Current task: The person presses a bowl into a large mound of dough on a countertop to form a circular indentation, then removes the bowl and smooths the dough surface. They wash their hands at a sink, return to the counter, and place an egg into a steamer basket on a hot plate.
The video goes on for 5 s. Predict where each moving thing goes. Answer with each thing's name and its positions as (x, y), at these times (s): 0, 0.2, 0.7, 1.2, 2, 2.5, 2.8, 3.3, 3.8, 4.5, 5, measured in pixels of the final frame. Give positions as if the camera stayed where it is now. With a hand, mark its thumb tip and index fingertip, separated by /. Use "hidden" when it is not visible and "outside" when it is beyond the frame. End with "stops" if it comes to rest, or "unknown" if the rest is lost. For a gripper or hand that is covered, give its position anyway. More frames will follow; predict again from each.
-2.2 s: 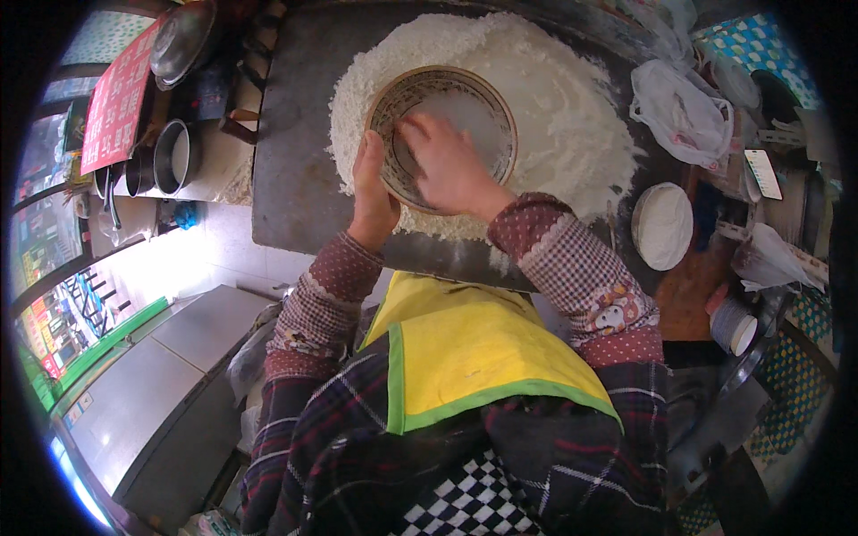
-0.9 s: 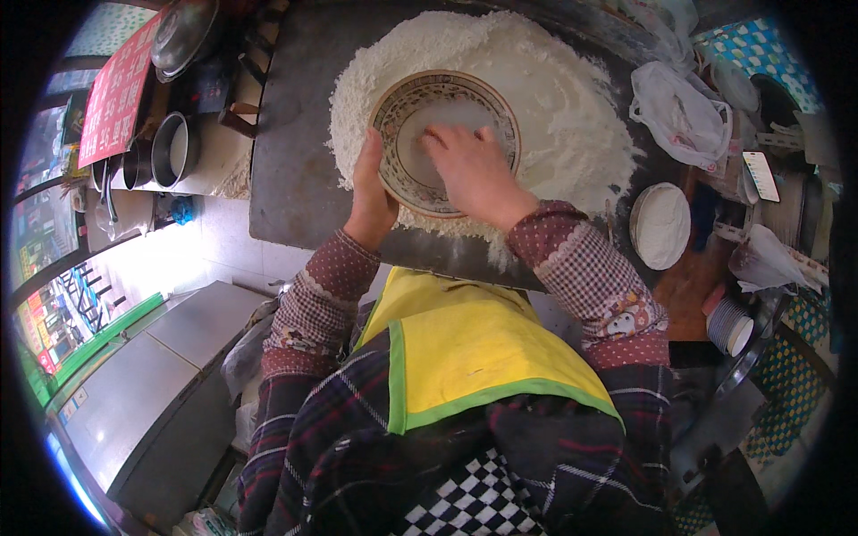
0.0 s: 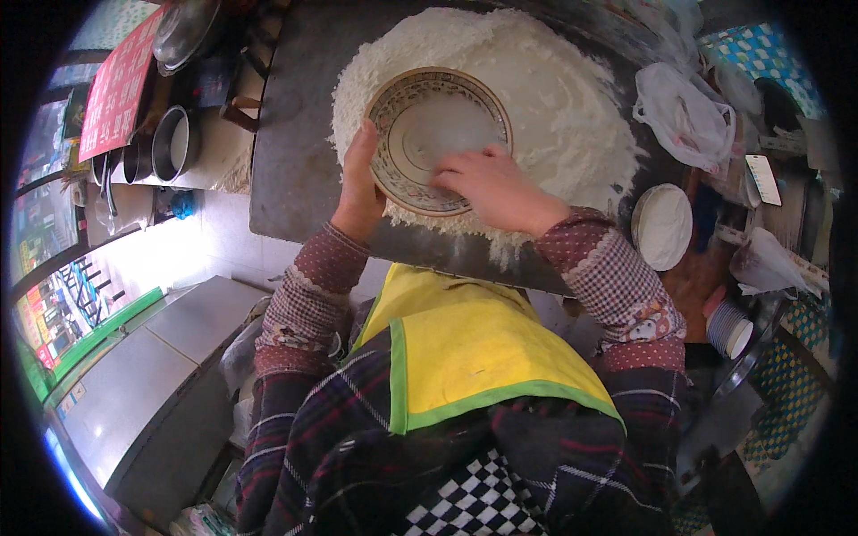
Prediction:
patterned ceramic bowl: (438, 141) (437, 142) (437, 148) (445, 150) (445, 144) (436, 126) (440, 123) (445, 133) (447, 136) (438, 138) (441, 142)
right hand: (468, 196)/(441, 185) (457, 194)/(428, 190) (450, 214)/(434, 208) (467, 239)/(463, 220) (441, 224)/(421, 200) (470, 202)/(451, 178) (433, 203)/(419, 177) (443, 157)/(425, 130) (448, 140)/(435, 123) (426, 191)/(400, 176) (432, 198)/(402, 176)

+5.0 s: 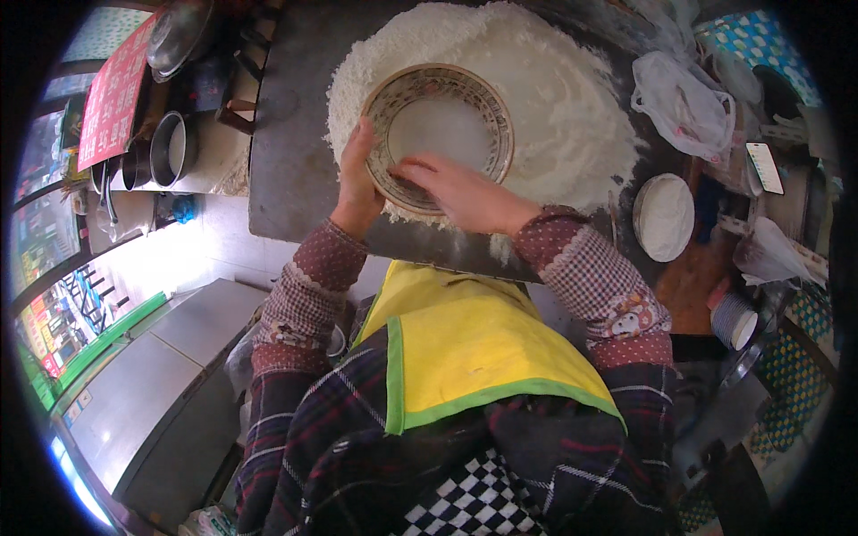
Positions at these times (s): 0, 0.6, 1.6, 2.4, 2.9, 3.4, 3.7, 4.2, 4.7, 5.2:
patterned ceramic bowl: (437, 138) (443, 139) (437, 136) (411, 131) (405, 124) (408, 125) (403, 128) (397, 124) (407, 122) (427, 130)
left hand: (357, 117)/(392, 109) (365, 120)/(393, 113) (363, 117)/(390, 109) (342, 120)/(366, 110) (336, 118)/(356, 108) (335, 115)/(359, 101) (335, 117)/(360, 105) (323, 118)/(353, 103) (331, 115)/(360, 102) (346, 114)/(384, 104)
right hand: (430, 194)/(399, 173) (421, 183)/(402, 160) (450, 178)/(437, 166) (430, 187)/(425, 183) (453, 147)/(450, 138) (439, 170)/(436, 165) (455, 143)/(446, 134) (447, 139)/(441, 134) (416, 193)/(405, 182) (432, 216)/(401, 187)

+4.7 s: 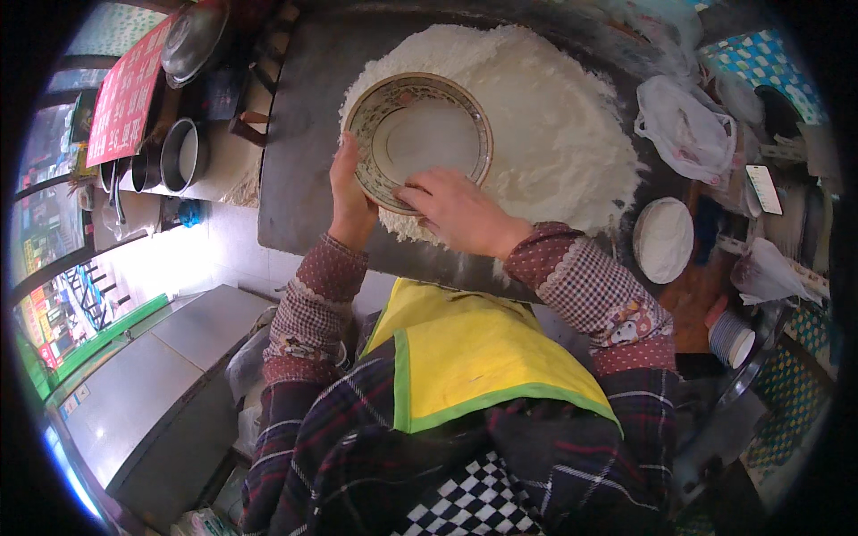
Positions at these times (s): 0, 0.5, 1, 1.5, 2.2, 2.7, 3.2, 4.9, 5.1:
patterned ceramic bowl: (417, 143) (436, 153) (449, 160) (465, 166) (454, 154) (460, 155) (456, 147) (429, 150) (433, 153)
left hand: (344, 134)/(372, 122) (358, 134)/(395, 125) (371, 134)/(410, 127) (391, 138)/(419, 133) (379, 130)/(411, 124) (383, 128)/(417, 126) (378, 123)/(412, 119) (358, 140)/(382, 125) (358, 140)/(386, 126)
right hand: (424, 214)/(413, 203) (439, 237)/(410, 207) (453, 247)/(424, 213) (441, 182)/(464, 191) (425, 239)/(421, 190) (418, 241)/(413, 189) (411, 211)/(414, 166) (453, 222)/(436, 201) (426, 229)/(407, 209)

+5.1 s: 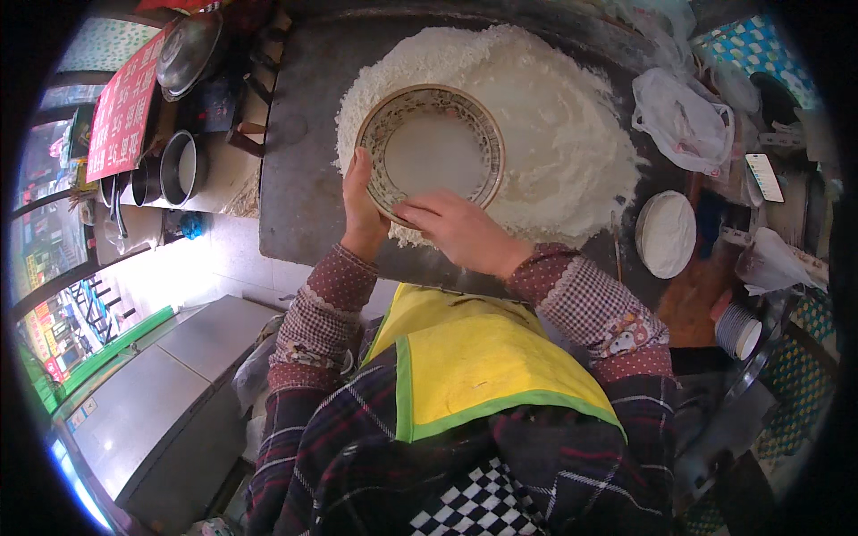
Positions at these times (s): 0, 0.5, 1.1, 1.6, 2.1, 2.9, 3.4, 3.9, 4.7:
patterned ceramic bowl: (430, 157) (436, 160) (452, 165) (449, 163) (450, 167) (452, 158) (436, 162) (433, 163) (448, 176)
left hand: (355, 148)/(382, 132) (360, 147)/(391, 133) (368, 149)/(402, 137) (366, 149)/(403, 137) (369, 147)/(407, 136) (369, 144)/(403, 132) (359, 144)/(390, 132) (359, 149)/(392, 136) (373, 151)/(410, 143)
right hand: (427, 234)/(407, 214) (431, 241)/(411, 222) (427, 245)/(409, 217) (423, 249)/(408, 210) (429, 255)/(412, 209) (411, 260)/(402, 203) (435, 269)/(413, 220) (457, 261)/(438, 220) (451, 272)/(432, 236)

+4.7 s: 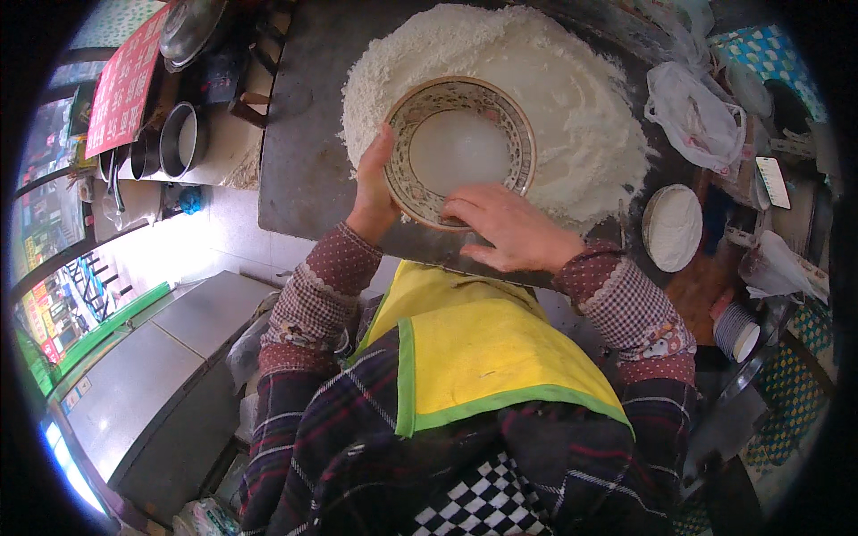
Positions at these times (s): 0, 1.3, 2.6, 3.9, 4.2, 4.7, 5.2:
patterned ceramic bowl: (459, 153) (445, 139) (438, 141) (436, 145) (437, 141) (432, 133) (425, 129)
left hand: (382, 123)/(420, 117) (366, 117)/(401, 107) (368, 132)/(393, 119) (363, 130)/(396, 119) (369, 122)/(398, 115) (363, 123)/(388, 114) (359, 121)/(384, 112)
right hand: (457, 251)/(439, 212) (486, 223)/(468, 192) (467, 210)/(460, 190) (481, 150)/(476, 139) (474, 126)/(464, 105) (459, 173)/(449, 159) (454, 139)/(450, 130)

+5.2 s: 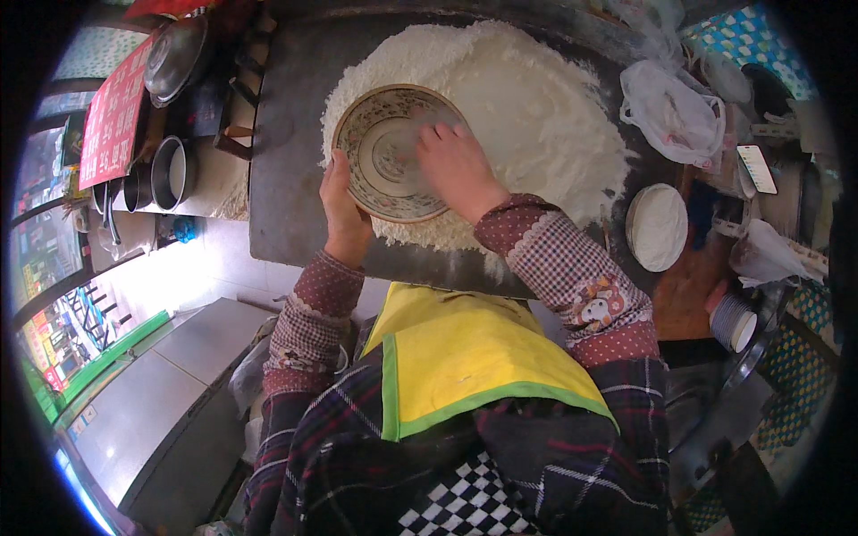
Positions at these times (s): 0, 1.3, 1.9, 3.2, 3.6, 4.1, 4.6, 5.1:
patterned ceramic bowl: (399, 153) (415, 162) (426, 174) (435, 175) (435, 168) (431, 173) (418, 183) (416, 186)
left hand: (335, 151)/(359, 138) (334, 150)/(371, 135) (346, 154)/(388, 140) (353, 152)/(394, 140) (351, 149)/(391, 137) (349, 147)/(389, 136) (339, 156)/(377, 146) (339, 160)/(376, 149)
right hand: (429, 160)/(425, 151) (422, 244)/(401, 223) (427, 258)/(397, 235) (423, 255)/(388, 223) (415, 246)/(393, 198) (429, 261)/(400, 235) (434, 260)/(416, 248) (455, 257)/(435, 242)

